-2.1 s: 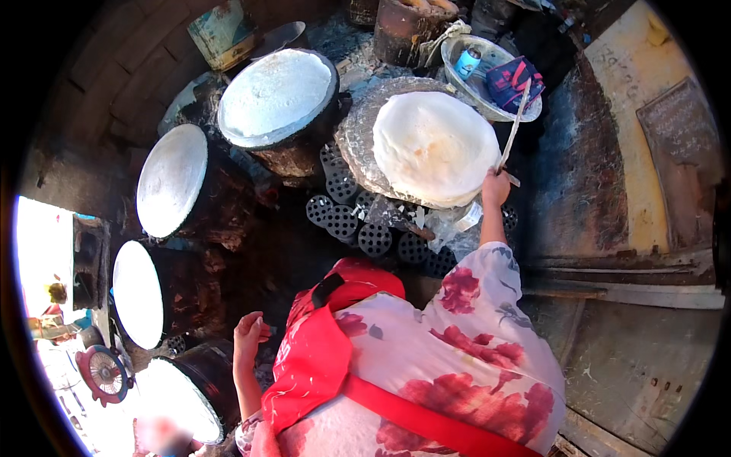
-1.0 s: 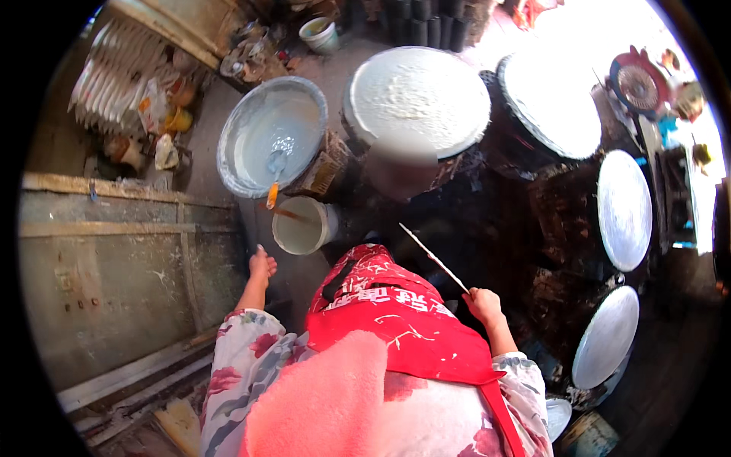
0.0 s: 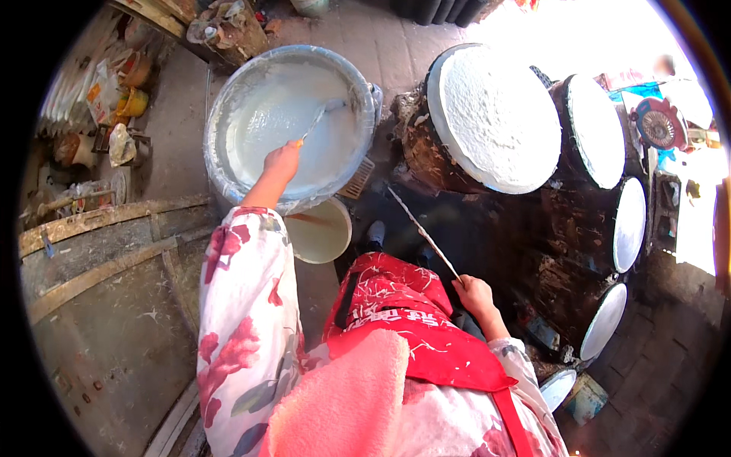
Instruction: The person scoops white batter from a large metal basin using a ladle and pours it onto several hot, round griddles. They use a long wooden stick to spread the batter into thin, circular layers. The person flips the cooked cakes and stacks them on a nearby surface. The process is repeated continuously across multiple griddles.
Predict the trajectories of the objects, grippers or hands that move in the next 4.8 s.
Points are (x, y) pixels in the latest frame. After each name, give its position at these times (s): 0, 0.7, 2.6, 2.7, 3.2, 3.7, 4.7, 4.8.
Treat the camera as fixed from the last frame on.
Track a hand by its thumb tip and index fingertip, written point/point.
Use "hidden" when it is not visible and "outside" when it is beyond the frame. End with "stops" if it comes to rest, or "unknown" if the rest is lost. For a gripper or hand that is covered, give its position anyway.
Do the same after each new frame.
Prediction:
long wooden spreading stick: (425, 234) (364, 186) (359, 98) (352, 108) (453, 127) (601, 248) (573, 349) (576, 346)
orange-handled metal ladle: (308, 130) (324, 197) (69, 97) hidden (311, 3) (647, 245) (607, 344) (609, 340)
left hand: (299, 155)/(292, 151) (306, 223)/(321, 233) (61, 178)/(96, 148) (67, 177)/(104, 144) (315, 112)/(308, 116) (637, 240)/(630, 252) (594, 326)/(596, 323) (596, 321)/(599, 319)
right hand: (456, 283)/(460, 284) (390, 224)/(386, 247) (401, 178)/(390, 193) (393, 181)/(385, 197) (461, 203)/(447, 214) (574, 277)/(566, 275) (563, 337)/(558, 337) (567, 333)/(563, 334)

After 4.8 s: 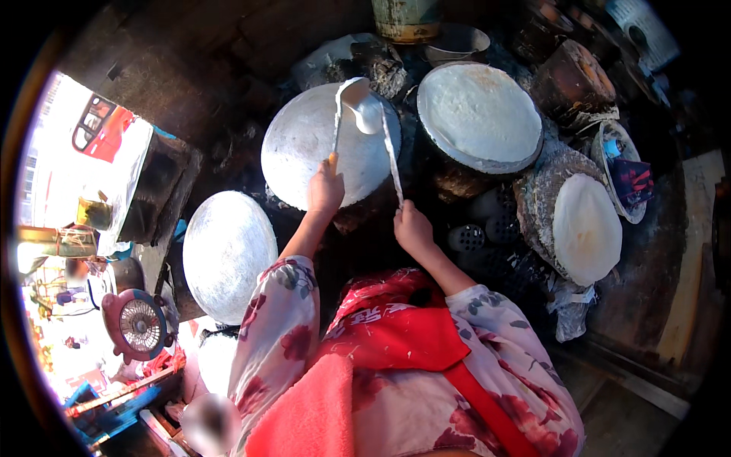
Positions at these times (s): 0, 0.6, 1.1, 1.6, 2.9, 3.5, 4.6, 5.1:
long wooden spreading stick: (393, 162) (381, 138) (353, 137) (337, 132) (320, 106) (311, 147) (368, 188) (357, 201)
orange-handled metal ladle: (337, 135) (297, 137) (279, 151) (266, 181) (266, 235) (262, 241) (262, 249) (271, 230)
left hand: (339, 174)/(330, 162) (303, 175)/(292, 162) (289, 188)/(272, 177) (284, 216)/(267, 207) (295, 266)/(289, 266) (291, 271)/(287, 271) (286, 289)/(277, 275) (292, 269)/(291, 259)
right hand: (397, 210)/(402, 211) (386, 187)/(391, 186) (378, 182)/(380, 177) (378, 162)/(378, 161) (374, 119)/(373, 118) (369, 137)/(370, 137) (393, 235)/(394, 238) (406, 226)/(413, 229)

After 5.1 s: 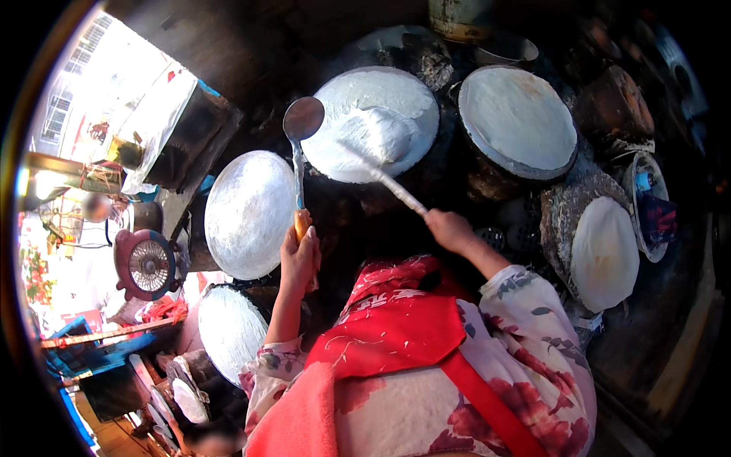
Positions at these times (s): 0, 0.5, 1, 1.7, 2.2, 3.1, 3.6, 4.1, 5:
long wooden spreading stick: (387, 181) (427, 131) (441, 110) (409, 118) (412, 130) (371, 129) (368, 161) (302, 180) (254, 194)
orange-handled metal ladle: (299, 189) (313, 190) (315, 185) (314, 172) (318, 170) (261, 181) (242, 208) (252, 205) (219, 241)
left hand: (312, 229)/(312, 220) (320, 223)/(323, 220) (321, 216)/(325, 216) (323, 197)/(324, 197) (328, 194)/(327, 197) (249, 208)/(271, 196) (233, 230)/(253, 218) (269, 222)/(267, 222) (240, 263)/(222, 255)
right hand: (430, 214)/(436, 217) (456, 169)/(460, 175) (445, 159)/(449, 163) (431, 154)/(432, 155) (426, 178)/(433, 182) (411, 159)/(412, 159) (403, 179)/(411, 178) (340, 211)/(348, 216) (295, 216)/(298, 214)

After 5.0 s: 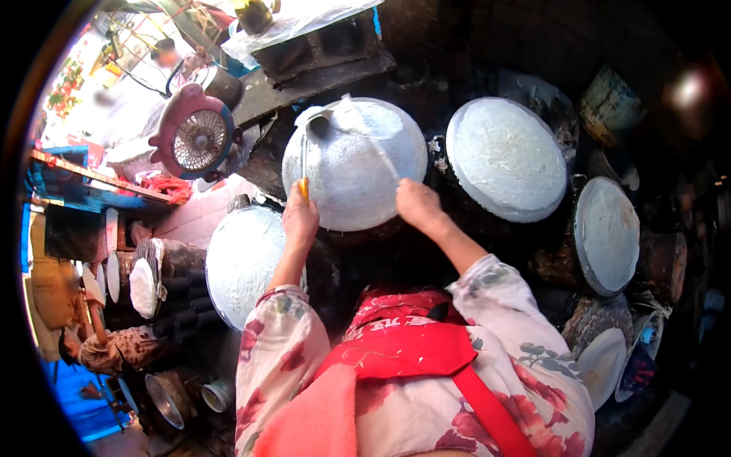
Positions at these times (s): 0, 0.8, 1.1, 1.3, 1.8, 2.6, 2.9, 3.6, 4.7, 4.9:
long wooden spreading stick: (375, 144) (374, 118) (348, 163) (355, 133) (332, 157) (431, 192) (343, 235) (391, 230) (428, 151) (384, 184)
orange-handled metal ladle: (304, 163) (276, 219) (278, 241) (280, 240) (286, 260) (352, 256) (291, 258) (306, 275) (325, 256) (333, 252)
left hand: (313, 199)/(298, 179) (296, 260)/(279, 244) (302, 277)/(285, 265) (304, 278)/(287, 268) (317, 290)/(301, 284) (362, 317)/(340, 295) (320, 306)/(306, 291) (322, 308)/(322, 300) (340, 290)/(343, 283) (346, 288)/(350, 281)
right hand: (403, 192)/(403, 192) (404, 161)/(409, 163) (406, 173)/(408, 175) (393, 147)/(397, 149) (391, 154)/(393, 154) (472, 220)/(478, 222) (394, 262)/(400, 269) (435, 252)/(440, 255) (442, 197)/(447, 200) (418, 213)/(420, 212)

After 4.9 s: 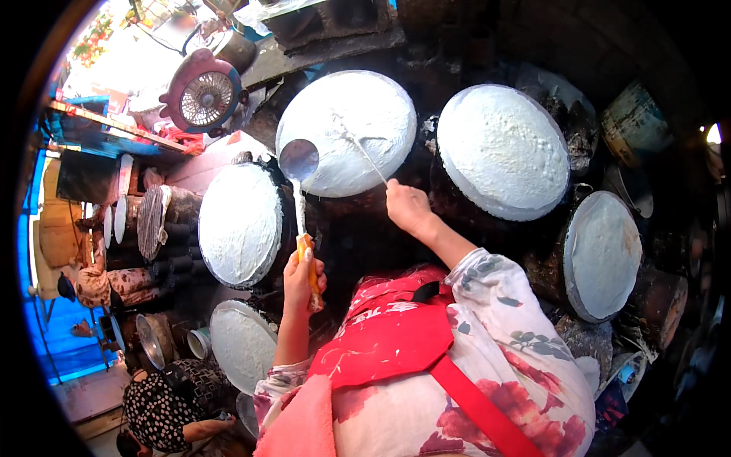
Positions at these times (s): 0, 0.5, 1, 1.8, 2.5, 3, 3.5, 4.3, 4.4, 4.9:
long wooden spreading stick: (367, 157) (393, 110) (337, 150) (354, 125) (350, 170) (308, 184) (366, 164) (535, 205) (577, 180) (667, 274)
orange-handled metal ladle: (300, 215) (294, 220) (291, 213) (278, 194) (281, 211) (267, 223) (233, 241) (301, 226) (314, 238) (434, 262)
thin round pancake: (603, 255) (603, 255) (603, 255) (603, 255) (603, 255) (603, 255) (603, 255) (603, 255) (603, 255) (624, 249)
left hand: (306, 251)/(313, 245) (303, 253)/(309, 249) (299, 241)/(302, 239) (287, 217)/(289, 215) (288, 234)/(295, 232) (260, 247)/(277, 235) (232, 275)/(248, 258) (275, 256)/(300, 250) (289, 267)/(312, 262) (399, 296)/(416, 290)
right hand: (396, 189)/(400, 189) (411, 157)/(411, 157) (383, 175)/(383, 174) (376, 164)/(379, 161) (377, 205)/(384, 206) (348, 215)/(357, 215) (392, 191)/(398, 193) (529, 252)/(531, 251) (562, 241)/(565, 241) (633, 293)/(634, 295)

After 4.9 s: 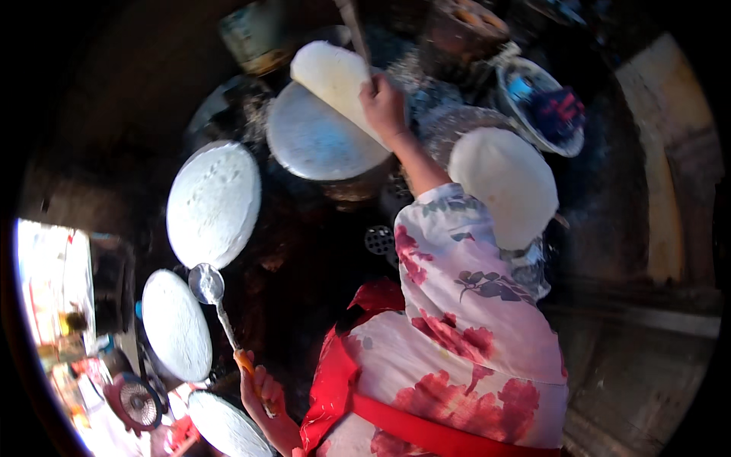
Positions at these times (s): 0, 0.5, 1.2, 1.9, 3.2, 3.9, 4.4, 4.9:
long wooden spreading stick: (356, 34) (604, 198) (329, 123) outside (562, 84) (564, 153) (371, 364) (400, 409)
orange-handled metal ladle: (228, 332) (261, 248) (266, 346) outside (309, 401) (337, 345) (376, 456) (453, 454)
thin round pancake: (339, 87) (500, 189) (511, 160) (511, 160) (511, 160) hidden hidden hidden
thin round pancake: outside outside outside outside (458, 175) (509, 192) (474, 177) hidden
left hand: (242, 369)/(249, 352) (252, 288)/(269, 272) (289, 378)/(293, 357) outside (328, 430)/(328, 413) (344, 378)/(350, 362) (415, 456)/(402, 446) (463, 445)/(465, 445)
right hand: (368, 88)/(375, 85) (560, 214)/(563, 213) (392, 180)/(395, 179) (370, 455)/(367, 455) (512, 130)/(507, 125) (551, 203)/(553, 205) (397, 325)/(397, 313) (395, 383)/(389, 375)

